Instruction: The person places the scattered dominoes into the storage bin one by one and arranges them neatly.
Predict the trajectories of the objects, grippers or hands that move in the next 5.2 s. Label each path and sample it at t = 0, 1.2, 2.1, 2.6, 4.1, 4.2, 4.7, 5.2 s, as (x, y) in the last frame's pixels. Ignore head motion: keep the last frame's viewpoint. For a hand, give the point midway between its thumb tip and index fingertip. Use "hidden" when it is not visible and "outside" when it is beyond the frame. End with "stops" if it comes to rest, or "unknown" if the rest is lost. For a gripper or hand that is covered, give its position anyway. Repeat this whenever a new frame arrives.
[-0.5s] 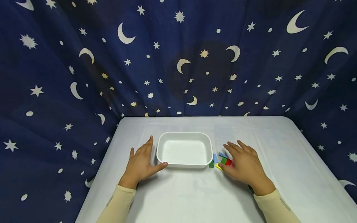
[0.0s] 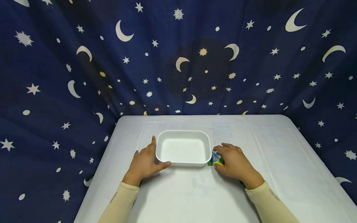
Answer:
green domino: (210, 162) (210, 162) (212, 162) (212, 162) (214, 140) (211, 138) (191, 136) (174, 140)
right hand: (221, 159) (220, 165) (221, 164) (220, 164) (222, 142) (219, 141) (199, 138) (182, 142)

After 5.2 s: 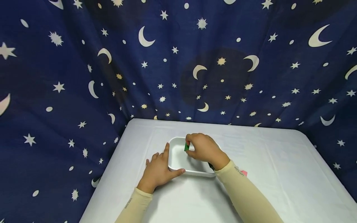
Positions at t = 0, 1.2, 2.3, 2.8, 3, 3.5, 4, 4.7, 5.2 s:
green domino: (187, 147) (177, 151) stops
right hand: (194, 150) (185, 152) (185, 153) (185, 152) (186, 151) (199, 150) (218, 158) (230, 165) (232, 168)

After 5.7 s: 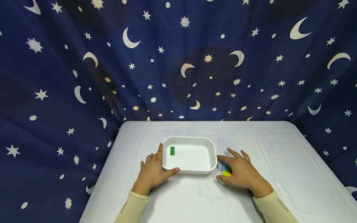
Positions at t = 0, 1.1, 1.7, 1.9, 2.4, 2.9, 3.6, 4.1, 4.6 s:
light blue domino: (223, 166) (225, 167) (226, 167) (226, 166) (225, 167) (225, 166) (222, 161) (220, 152) (210, 143)
right hand: (223, 168) (228, 166) (229, 165) (229, 166) (230, 165) (228, 165) (226, 159) (225, 150) (214, 143)

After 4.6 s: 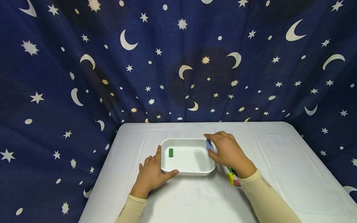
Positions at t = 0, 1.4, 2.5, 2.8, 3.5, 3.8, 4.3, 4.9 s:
light blue domino: (209, 144) (172, 148) (173, 153) stops
right hand: (212, 144) (175, 149) (178, 154) (178, 154) (177, 154) (177, 154) (176, 153) (179, 148)

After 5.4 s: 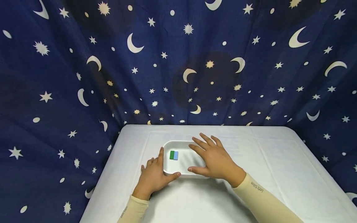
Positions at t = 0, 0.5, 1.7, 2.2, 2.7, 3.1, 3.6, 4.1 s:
right hand: (195, 157) (216, 163) (232, 169) (232, 174) (233, 177) (236, 180) (240, 179) (240, 178)

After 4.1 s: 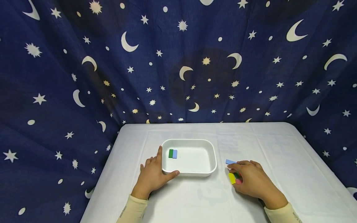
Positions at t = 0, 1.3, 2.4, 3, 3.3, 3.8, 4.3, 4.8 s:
yellow domino: (232, 178) (228, 172) (212, 153) (192, 144) (182, 145) (174, 148) (176, 152) (177, 153)
right hand: (239, 176) (233, 171) (217, 151) (197, 143) (187, 143) (178, 147) (181, 150) (183, 153)

